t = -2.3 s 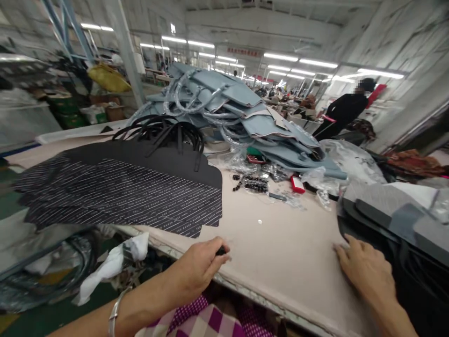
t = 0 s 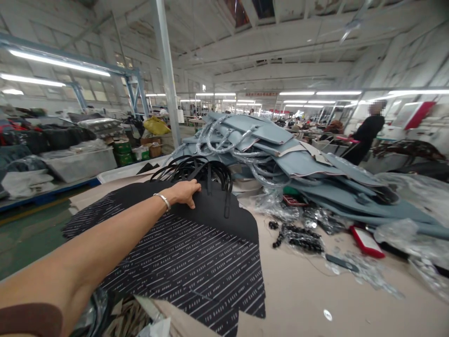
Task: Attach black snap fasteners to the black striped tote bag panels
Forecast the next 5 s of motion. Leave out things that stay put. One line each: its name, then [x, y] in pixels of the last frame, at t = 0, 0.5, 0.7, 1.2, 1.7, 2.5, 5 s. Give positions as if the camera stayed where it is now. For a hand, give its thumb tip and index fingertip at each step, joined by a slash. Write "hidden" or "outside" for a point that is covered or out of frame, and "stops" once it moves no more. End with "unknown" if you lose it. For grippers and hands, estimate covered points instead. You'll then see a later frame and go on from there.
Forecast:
black striped tote bag panel: [186, 245] [216, 262] outside outside outside outside outside
small silver washer: [328, 315] [328, 315] hidden hidden hidden hidden outside
left hand: [193, 208]/[200, 194] [228, 199]/[216, 200] [266, 217]/[248, 211] [289, 323]/[282, 310] outside outside outside

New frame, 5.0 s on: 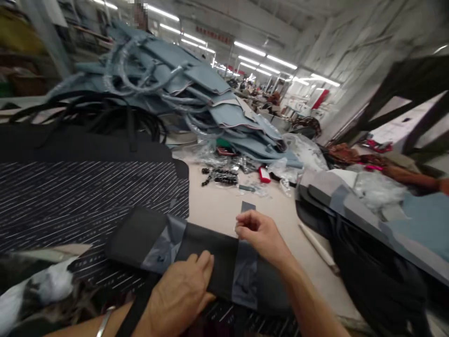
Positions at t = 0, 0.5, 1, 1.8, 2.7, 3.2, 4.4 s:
black striped tote bag panel: [217, 265] [201, 268] [207, 273] [212, 268] [205, 265] [199, 260] [188, 265]
white-handled hand tool: [318, 246] [318, 246] [318, 246] [309, 235] [229, 237] [227, 234] hidden
small silver washer: [237, 223] [214, 237] [214, 237] [215, 237] [215, 240] [213, 236] [212, 237]
right hand: [241, 227]/[239, 221] [215, 235]/[218, 233] [216, 236]/[217, 235] [310, 238]/[315, 236] [265, 218]/[255, 226] [268, 217]/[257, 226] unknown

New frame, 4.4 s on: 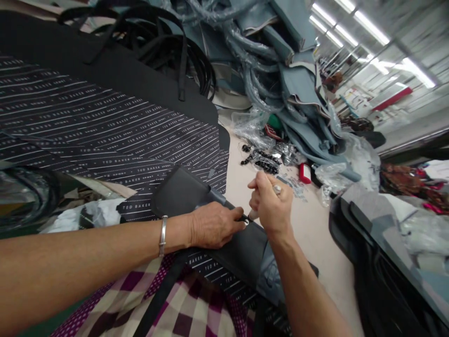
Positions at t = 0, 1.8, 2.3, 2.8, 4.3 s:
black striped tote bag panel: [235, 251] [283, 211] [399, 259] [362, 235] [362, 235]
black striped tote bag panel: [112, 117] [112, 117] [112, 117] [112, 117] [126, 135]

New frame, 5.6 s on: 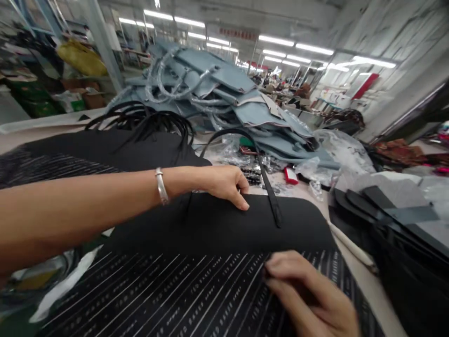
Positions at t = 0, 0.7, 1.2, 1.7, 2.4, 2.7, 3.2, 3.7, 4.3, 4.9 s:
black striped tote bag panel: [207, 267] [213, 284] [213, 286] [213, 287] [217, 262] [222, 254] [241, 243] [236, 247] [239, 249] [239, 255]
small silver washer: hidden hidden hidden hidden hidden hidden hidden hidden [259, 189] [240, 215]
left hand: [246, 209]/[238, 204] [225, 231]/[226, 233] [224, 231]/[226, 235] [221, 238]/[226, 242] [230, 226]/[233, 226] [259, 226]/[258, 229] [216, 228]/[225, 230] [230, 226]/[241, 223] [225, 229]/[241, 224] [233, 230]/[241, 224]

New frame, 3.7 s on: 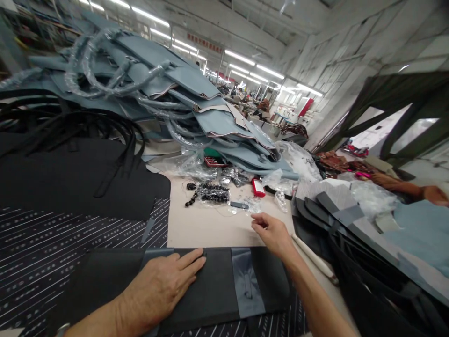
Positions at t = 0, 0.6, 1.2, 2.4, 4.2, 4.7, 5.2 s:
black striped tote bag panel: [200, 290] [199, 286] [193, 299] [192, 303] [195, 302] [191, 303] [193, 311]
white-handled hand tool: [314, 257] [314, 257] [314, 257] [314, 257] [220, 248] [195, 243] [162, 238]
small silver washer: hidden [227, 207] [202, 251] [207, 249] [205, 256] [202, 256] hidden
left hand: [189, 271]/[204, 261] [182, 277]/[205, 262] [192, 277]/[203, 264] [192, 277]/[205, 261] [190, 281]/[205, 263] [189, 280]/[200, 267] [188, 278]/[193, 275]
right hand: [255, 224]/[250, 218] [234, 211]/[226, 209] [209, 250]/[203, 252] [213, 245]/[210, 238] [238, 218]/[243, 240] [189, 221]/[200, 245] [154, 234]/[173, 249]

